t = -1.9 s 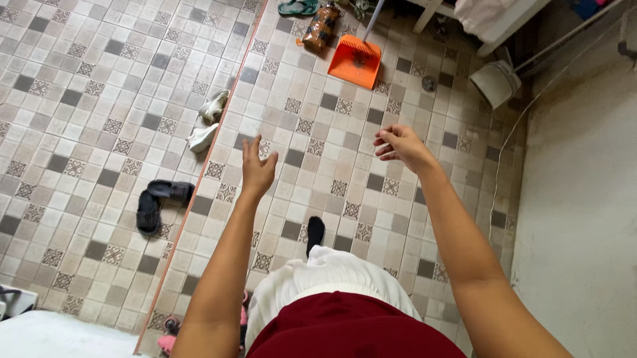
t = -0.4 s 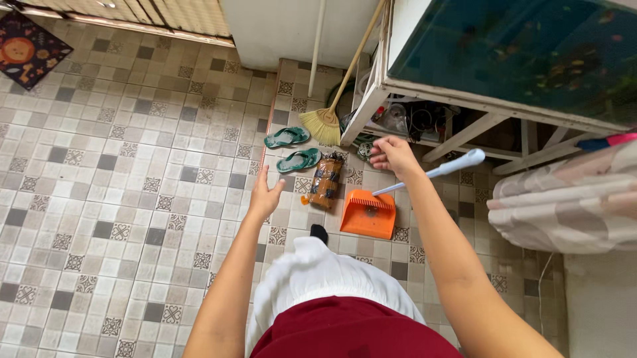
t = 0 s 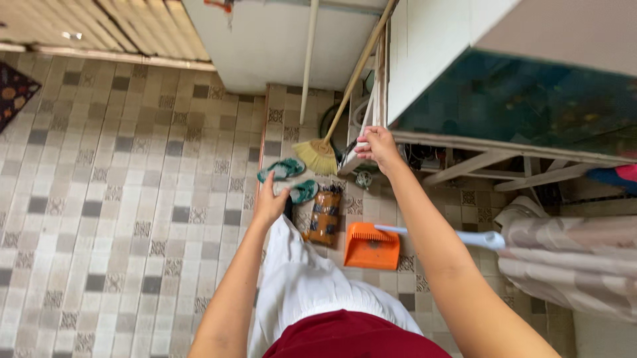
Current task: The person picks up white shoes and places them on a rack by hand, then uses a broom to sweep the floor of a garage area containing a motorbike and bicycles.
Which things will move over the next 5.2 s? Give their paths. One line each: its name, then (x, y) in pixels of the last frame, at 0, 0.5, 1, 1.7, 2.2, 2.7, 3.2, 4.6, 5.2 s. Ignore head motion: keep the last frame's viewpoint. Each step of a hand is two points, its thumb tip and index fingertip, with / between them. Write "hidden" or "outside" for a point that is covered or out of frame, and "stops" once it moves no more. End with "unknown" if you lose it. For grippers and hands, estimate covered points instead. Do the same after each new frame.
yellow broom: (353, 80) (353, 80) (358, 96) (326, 145) (335, 234) (356, 326) (470, 357) (462, 283) (453, 343)
orange dustpan with long blue handle: (372, 245) (372, 245) (372, 245) (372, 245) (372, 245) (372, 245) (372, 245) (376, 249) (370, 289)
left hand: (288, 189)/(272, 171) (271, 113)/(263, 102) (259, 121)/(252, 112) (275, 162)/(264, 147) (288, 267)/(275, 246) outside/(275, 348) outside (463, 244)/(461, 232) (410, 338)/(396, 332)
right hand: (367, 132)/(365, 130) (369, 67)/(368, 70) (369, 49)/(371, 51) (328, 135)/(324, 134) (341, 255)/(336, 258) outside outside outside/(507, 357) outside

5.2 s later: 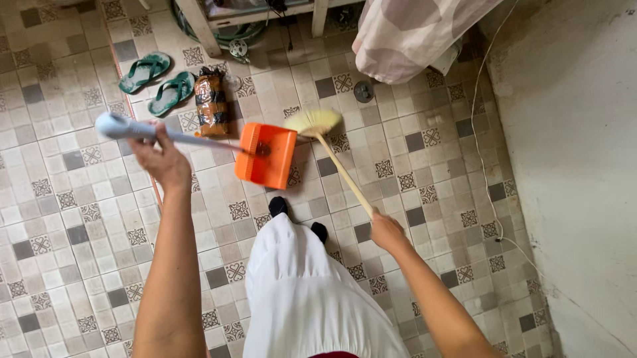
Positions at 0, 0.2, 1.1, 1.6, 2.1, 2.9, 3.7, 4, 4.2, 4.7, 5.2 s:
yellow broom: (341, 169) (355, 173) (369, 183) (254, 275) (251, 261) outside outside outside outside outside outside
orange dustpan with long blue handle: (266, 155) (261, 174) (246, 208) (242, 213) (244, 210) (235, 183) stops
left hand: (160, 122)/(147, 123) (156, 175)/(146, 178) (164, 264)/(149, 268) (165, 266)/(138, 271) (160, 265)/(140, 266) (133, 264)/(107, 257) outside outside outside outside outside
right hand: (379, 227)/(376, 206) (404, 229)/(401, 213) (383, 242)/(382, 236) (325, 326)/(323, 304) (308, 311)/(307, 292) outside outside outside outside outside (86, 269)/(90, 270)

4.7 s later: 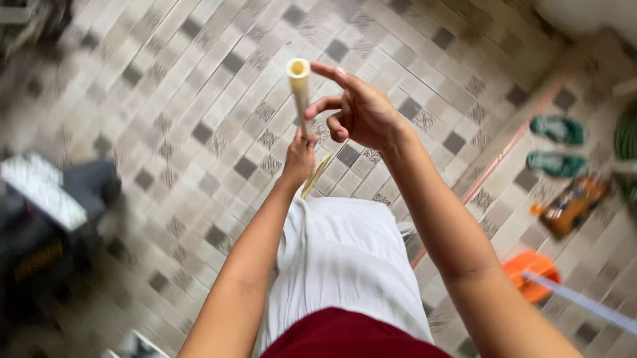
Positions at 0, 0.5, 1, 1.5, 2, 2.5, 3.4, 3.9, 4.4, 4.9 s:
yellow broom: (305, 124) (363, 152) (389, 185) (377, 185) (365, 188) (359, 190) (335, 174) (298, 167) (196, 231) outside
white sneaker: (391, 237) (391, 237) (391, 237) (397, 225) (396, 209) (396, 209) (375, 197) (360, 206) (350, 198) (229, 241)
white sneaker: (366, 268) (366, 268) (366, 268) (366, 268) (366, 268) (396, 240) (390, 213) (373, 221) (360, 176) (203, 226)
left hand: (315, 138)/(309, 129) (369, 155)/(368, 144) (389, 188)/(391, 183) (376, 188)/(377, 183) (365, 191)/(365, 186) (358, 194)/(357, 188) (335, 178)/(334, 172) (297, 174)/(294, 164) (204, 235)/(193, 228) outside
right hand: (344, 67)/(318, 70) (419, 241)/(410, 239) (375, 258)/(377, 260) (375, 234)/(383, 239) (356, 252)/(357, 248) (379, 231)/(383, 236) (357, 219)/(368, 210) (358, 217)/(370, 214) (351, 193)/(353, 190) (209, 238)/(223, 221)

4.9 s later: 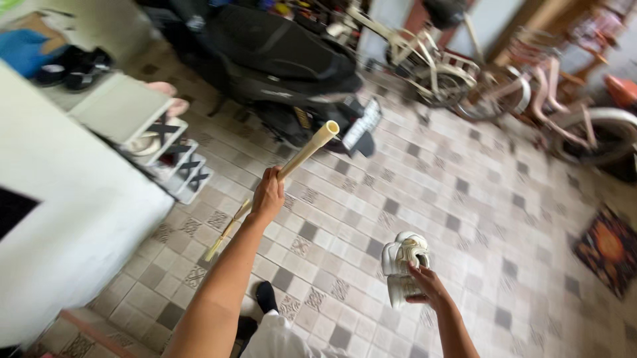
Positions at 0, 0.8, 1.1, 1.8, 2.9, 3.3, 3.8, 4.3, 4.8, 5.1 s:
yellow broom: (274, 181) (192, 143) (172, 138) (135, 147) (185, 175) (186, 183) (128, 254) (123, 262) (136, 252) (135, 257)
white sneaker: (397, 273) (270, 119) (226, 93) (130, 98) stops
white sneaker: (415, 253) (292, 106) (240, 70) (115, 77) stops
left hand: (282, 178)/(281, 170) (184, 108)/(173, 97) (159, 92)/(148, 85) (110, 95)/(100, 95) (177, 140)/(162, 126) (154, 187)/(124, 186) (125, 252)/(99, 256) (123, 264)/(98, 269) (132, 277)/(108, 285) (138, 281)/(112, 291)
right hand: (410, 260)/(410, 264) (283, 137)/(288, 130) (245, 103)/(247, 93) (148, 87)/(139, 87) (172, 99)/(173, 104) (175, 140)/(179, 137) (107, 223)/(112, 219) (114, 228)/(118, 225) (121, 227)/(125, 222) (111, 230)/(115, 227)

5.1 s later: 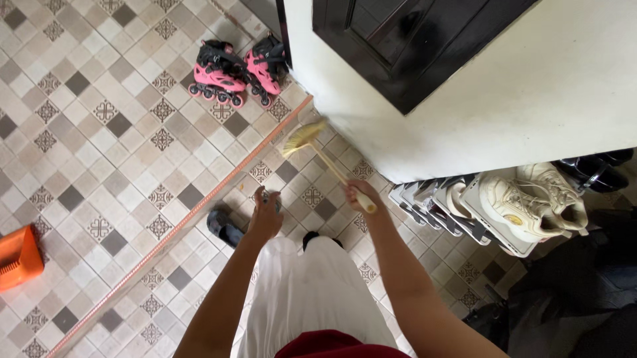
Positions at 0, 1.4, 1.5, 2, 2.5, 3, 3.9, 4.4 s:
yellow broom: (330, 166) (353, 165) (361, 157) (399, 138) (375, 158) stops
black slide sandal: (226, 228) (226, 228) (226, 228) (226, 228) (226, 228) (221, 227) (288, 219) (362, 249)
black slide sandal: (273, 202) (273, 202) (273, 202) (273, 202) (273, 202) (269, 213) (318, 208) (393, 258)
left hand: (282, 215)/(278, 193) (263, 250)/(257, 231) (260, 250)/(254, 231) (256, 262)/(250, 248) (239, 247)/(221, 243) (218, 228)/(216, 233) (290, 231)/(285, 230) (369, 271)/(355, 257)
right hand: (347, 179)/(349, 183) (369, 147)/(359, 154) (388, 127)/(372, 135) (388, 140)/(373, 144) (265, 224)/(270, 217) (263, 225)/(264, 207) (319, 216)/(319, 217) (400, 270)/(397, 263)

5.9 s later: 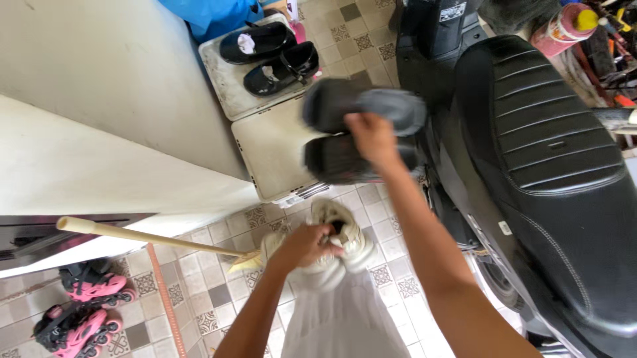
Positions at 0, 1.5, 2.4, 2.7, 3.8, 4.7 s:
white sneaker: (304, 263) (377, 172) (346, 158) (339, 158) hidden hidden
white sneaker: (342, 231) (384, 150) (354, 139) (343, 135) hidden hidden
black slide sandal: (353, 159) (285, 177) stops
black slide sandal: (363, 107) (270, 136) stops
left hand: (343, 252)/(331, 240) (393, 181)/(380, 167) (373, 160)/(360, 148) (362, 152)/(351, 145) (347, 178)/(344, 172) (321, 222)/(319, 217)
right hand: (351, 117)/(355, 125) (394, 169)/(404, 151) (367, 156)/(373, 141) (355, 148)/(358, 133) (322, 157)/(316, 151) (337, 200)/(340, 201)

